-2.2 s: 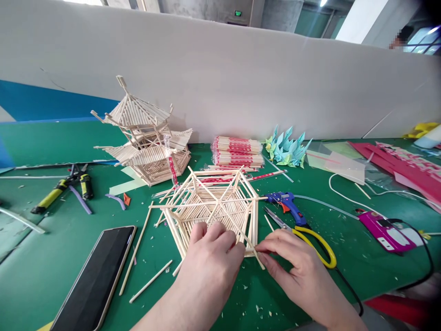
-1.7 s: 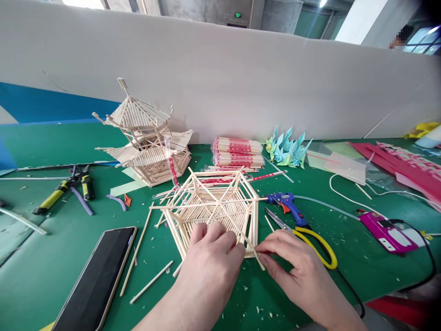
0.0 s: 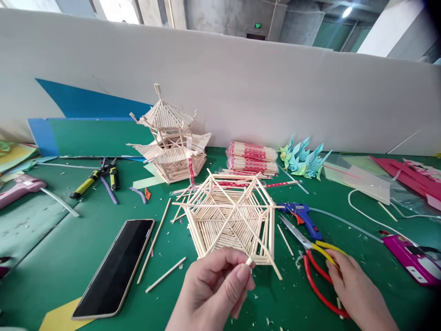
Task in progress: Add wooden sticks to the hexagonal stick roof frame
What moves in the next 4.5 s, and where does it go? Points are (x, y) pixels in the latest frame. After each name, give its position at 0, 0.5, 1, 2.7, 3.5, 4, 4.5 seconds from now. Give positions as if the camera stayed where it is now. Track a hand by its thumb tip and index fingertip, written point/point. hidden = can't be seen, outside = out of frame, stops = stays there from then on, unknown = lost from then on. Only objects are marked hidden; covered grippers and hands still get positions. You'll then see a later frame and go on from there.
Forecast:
scissors with red and yellow handles: (316, 255) (303, 262) (285, 272) hidden hidden (287, 284) (313, 246)
wooden stick: (249, 263) (250, 251) (248, 257) hidden hidden hidden (251, 261)
left hand: (253, 264)/(254, 270) (255, 255)/(260, 265) (245, 264)/(256, 261) (255, 278)/(269, 280) (256, 275)/(273, 272) (267, 281)/(284, 284) (246, 262)/(258, 271)

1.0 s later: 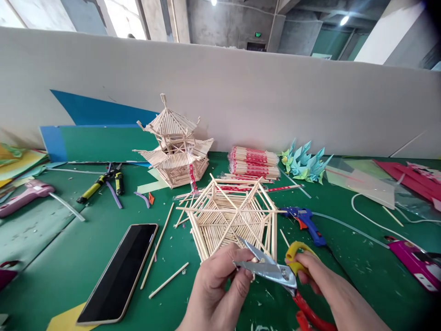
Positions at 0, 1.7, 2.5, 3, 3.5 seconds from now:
scissors with red and yellow handles: (288, 278) hidden hidden (291, 290) (317, 252)
left hand: (248, 268)/(259, 266) (258, 282)/(272, 284) (259, 280)/(276, 277) (270, 285)/(287, 289) (249, 267)/(261, 276)

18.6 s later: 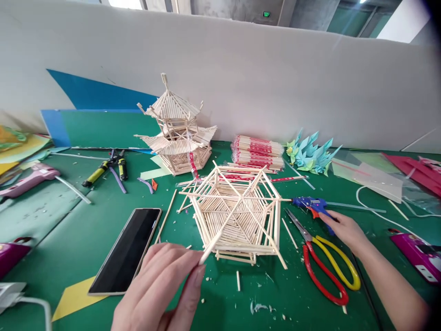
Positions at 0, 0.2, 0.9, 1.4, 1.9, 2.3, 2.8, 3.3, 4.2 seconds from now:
wooden stick: hidden (235, 232) (228, 245) (226, 245) (227, 244) (251, 246) (259, 244) (257, 245) (274, 244)
right hand: (321, 211)/(322, 211) (327, 212)/(324, 203) (257, 245)/(251, 257) (252, 245)/(249, 259) (252, 244)/(249, 258) (260, 250)/(252, 238) (280, 255)/(282, 247) (281, 256)/(275, 250) (283, 255)/(275, 247)

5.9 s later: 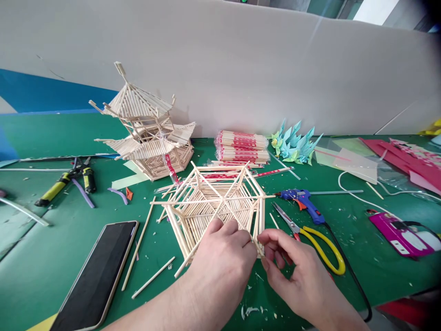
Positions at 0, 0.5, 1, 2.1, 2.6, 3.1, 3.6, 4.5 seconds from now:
wooden stick: (258, 247) (259, 248) (259, 248) (258, 248) (223, 266) (199, 259) (196, 257) (222, 260)
left hand: (249, 256)/(250, 267) (247, 254)/(249, 267) (254, 252)/(250, 270) (250, 251)/(247, 266) (143, 268)/(134, 293) (180, 274)/(183, 268) (180, 268)/(185, 269) (181, 270)/(188, 260)
right hand: (267, 257)/(258, 245) (267, 258)/(258, 245) (267, 256)/(257, 245) (265, 259)/(257, 247) (264, 251)/(262, 253) (203, 261)/(202, 274) (198, 256)/(199, 272) (244, 242)/(241, 247)

